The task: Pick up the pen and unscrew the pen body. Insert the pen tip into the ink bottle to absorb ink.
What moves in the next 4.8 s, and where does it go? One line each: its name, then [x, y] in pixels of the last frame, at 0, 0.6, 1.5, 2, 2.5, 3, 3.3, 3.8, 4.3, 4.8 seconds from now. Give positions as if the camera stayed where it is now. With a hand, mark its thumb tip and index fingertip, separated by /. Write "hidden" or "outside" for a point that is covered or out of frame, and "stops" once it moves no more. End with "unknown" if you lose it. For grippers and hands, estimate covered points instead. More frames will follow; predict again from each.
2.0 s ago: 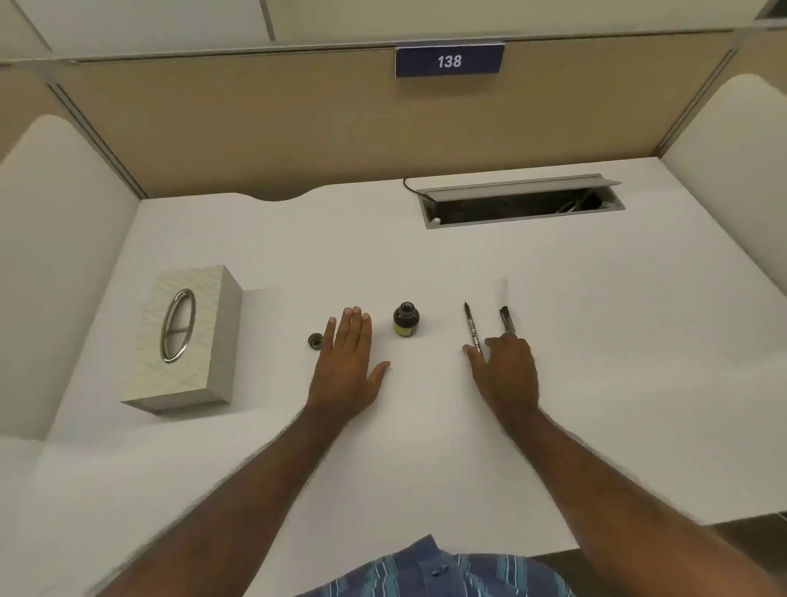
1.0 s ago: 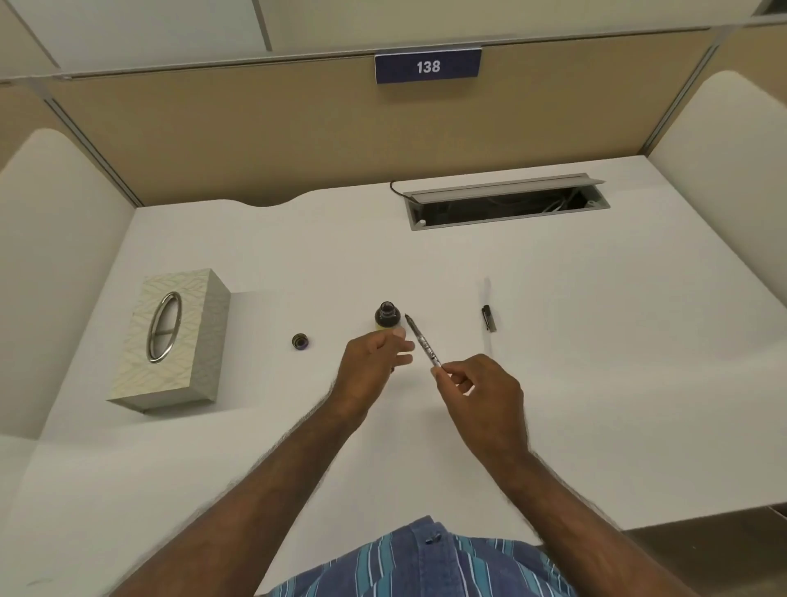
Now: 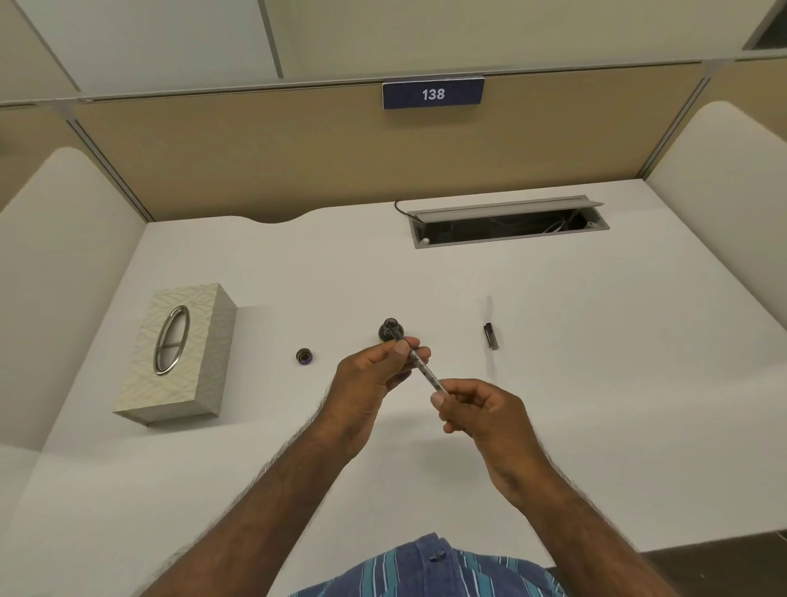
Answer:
fountain pen nib section with red-ended converter: [411, 352] [414, 351] [423, 351] [422, 351] [423, 353] [419, 349] [410, 348] [393, 342] stops
silver patterned pen barrel: [433, 380] [435, 382] [443, 385] [441, 386] [440, 387] [441, 388] [452, 398] [470, 345] [464, 338] [467, 336]
left hand: [401, 346]/[416, 346] [406, 345]/[421, 345] [419, 351]/[435, 352] [419, 354]/[435, 354] [419, 355]/[434, 354] [417, 348]/[432, 348] [398, 335]/[411, 333] [381, 332]/[396, 331] stops
right hand: [437, 396]/[439, 389] [450, 385]/[437, 384] [449, 399]/[443, 386] [449, 402]/[444, 389] [448, 400]/[446, 382] [447, 405]/[447, 387] [460, 412]/[459, 396] [474, 352]/[474, 348] [469, 350]/[469, 347] [459, 339]/[465, 339]

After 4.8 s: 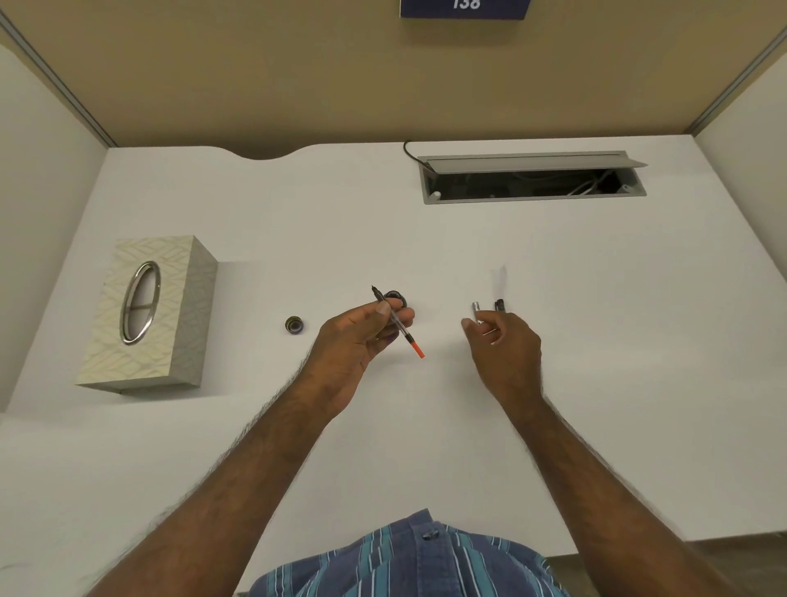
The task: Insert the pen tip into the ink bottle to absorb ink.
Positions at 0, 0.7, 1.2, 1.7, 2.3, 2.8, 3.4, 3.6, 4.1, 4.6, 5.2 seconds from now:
fountain pen nib section with red-ended converter: [397, 321] [397, 320] [419, 293] [416, 295] [396, 292] stops
left hand: [382, 309]/[398, 307] [380, 311]/[399, 307] [364, 316]/[366, 305] [373, 319]/[374, 292] [388, 298]/[392, 287] [390, 295]/[395, 288] [393, 295]/[400, 290] [393, 296]/[397, 297] [392, 295]/[397, 297] [393, 297]/[394, 305] [391, 298]/[394, 299]
right hand: [470, 321]/[476, 321] [429, 347]/[426, 350] [453, 307]/[452, 312] [449, 293]/[450, 302] [414, 273]/[408, 266] [404, 269]/[400, 263] [403, 266]/[401, 262] [402, 265]/[403, 270] [400, 266]/[401, 266] [398, 266]/[404, 274] [397, 268]/[405, 272]

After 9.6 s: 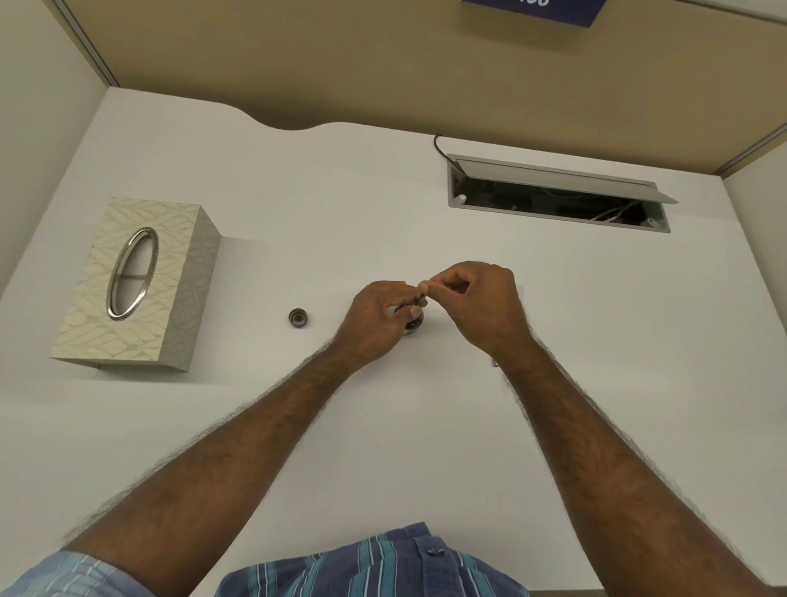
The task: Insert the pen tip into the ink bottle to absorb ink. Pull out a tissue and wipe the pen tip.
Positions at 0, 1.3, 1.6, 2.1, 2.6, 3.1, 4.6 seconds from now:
fountain pen nib section with red-ended converter: [419, 299] [429, 302] [432, 304] [448, 305] [450, 314] [447, 318] [315, 342]
left hand: [409, 306]/[414, 309] [395, 311]/[396, 293] [393, 315]/[394, 294] [385, 316]/[388, 302] [419, 334]/[424, 336] [427, 316]/[444, 322] [203, 283]/[216, 295]
right hand: [429, 284]/[432, 288] [443, 290]/[441, 284] [446, 296]/[443, 290] [480, 298]/[478, 300] [477, 320]/[476, 324] [474, 337]/[468, 338] [316, 340]/[311, 341]

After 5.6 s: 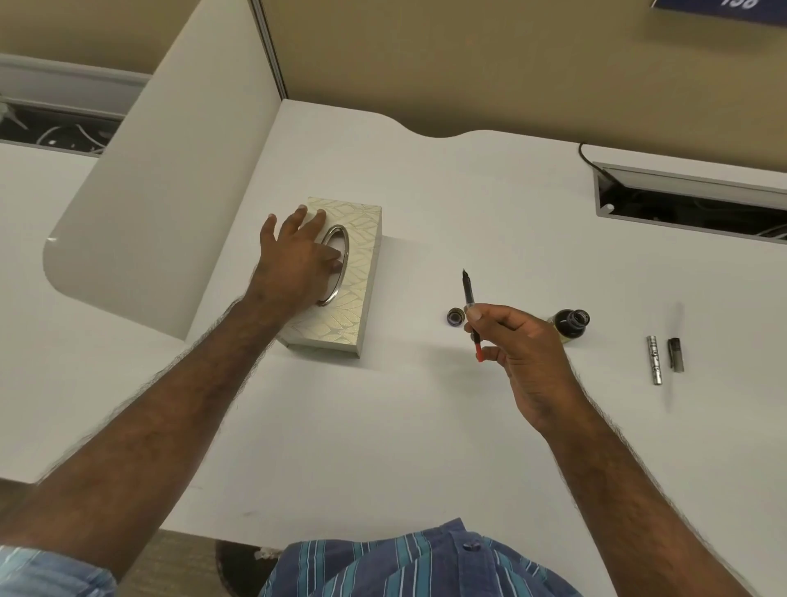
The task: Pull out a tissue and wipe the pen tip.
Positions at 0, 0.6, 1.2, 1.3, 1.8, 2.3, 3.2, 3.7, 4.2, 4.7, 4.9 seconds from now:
fountain pen nib section with red-ended converter: [472, 315] [478, 320] [485, 325] [487, 325] [512, 328] [565, 341] [643, 401] [652, 418] [673, 414] [653, 411] [655, 408]
white tissue: hidden [332, 257] [330, 261] [329, 260] [340, 237] [493, 299] [653, 362] [641, 369] [611, 350] [625, 360] [638, 363]
left hand: [331, 262]/[330, 262] [329, 273]/[329, 269] [318, 274]/[317, 274] [317, 273]/[319, 274] [306, 226]/[311, 235] [463, 290]/[476, 291] [632, 354]/[648, 345] [619, 340]/[642, 348] [600, 317]/[608, 318] [603, 326]/[630, 317] [596, 351]/[645, 325]
right hand: [475, 316]/[467, 314] [480, 319]/[474, 316] [486, 325]/[481, 321] [489, 327]/[484, 324] [515, 329]/[507, 325] [575, 347]/[561, 342] [645, 397]/[635, 392] [653, 412]/[636, 399] [677, 415]/[663, 405] [660, 409]/[648, 398] [660, 405]/[648, 394]

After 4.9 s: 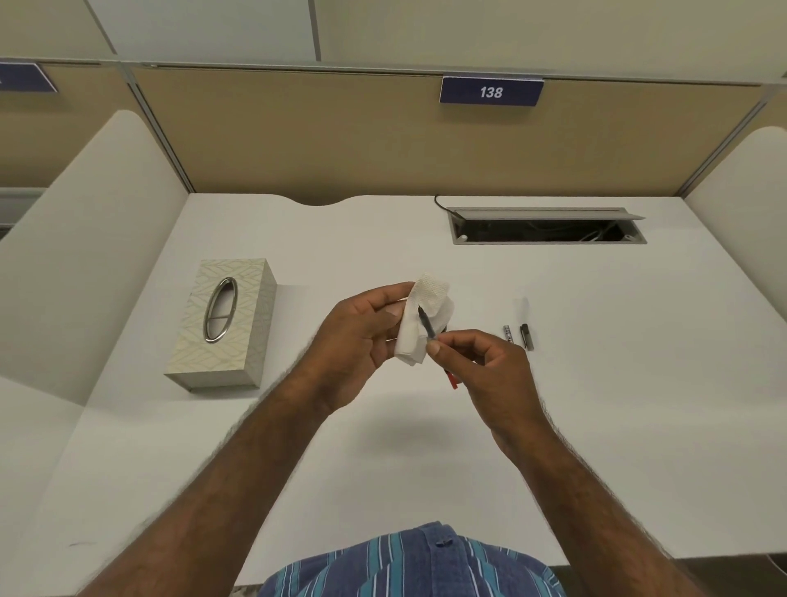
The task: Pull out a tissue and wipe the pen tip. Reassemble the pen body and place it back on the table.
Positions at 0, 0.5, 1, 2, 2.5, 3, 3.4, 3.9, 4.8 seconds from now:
fountain pen nib section with red-ended converter: [437, 347] [432, 356] [430, 361] [444, 367] [475, 348] [476, 344] [462, 329] [450, 328] [427, 322]
silver patterned pen barrel: [509, 338] [509, 338] [509, 338] [509, 338] [509, 338] [509, 338] [509, 338] [507, 342] [470, 364]
white tissue: [423, 319] [425, 323] [426, 326] [423, 313] [409, 335] [441, 355] [429, 348] [419, 348] [394, 349]
left hand: [393, 316]/[419, 291] [411, 320]/[424, 304] [412, 316]/[424, 323] [402, 302]/[410, 283] [410, 314]/[430, 313] [476, 312]/[472, 327] [457, 307]/[457, 320] [445, 307]/[445, 316] [422, 305]/[418, 310]
right hand: [434, 342]/[435, 340] [425, 345]/[424, 348] [420, 349]/[423, 352] [440, 356]/[437, 358] [474, 347]/[469, 348] [478, 337]/[472, 340] [501, 335]/[505, 337] [516, 352]/[516, 359] [486, 386]/[489, 385]

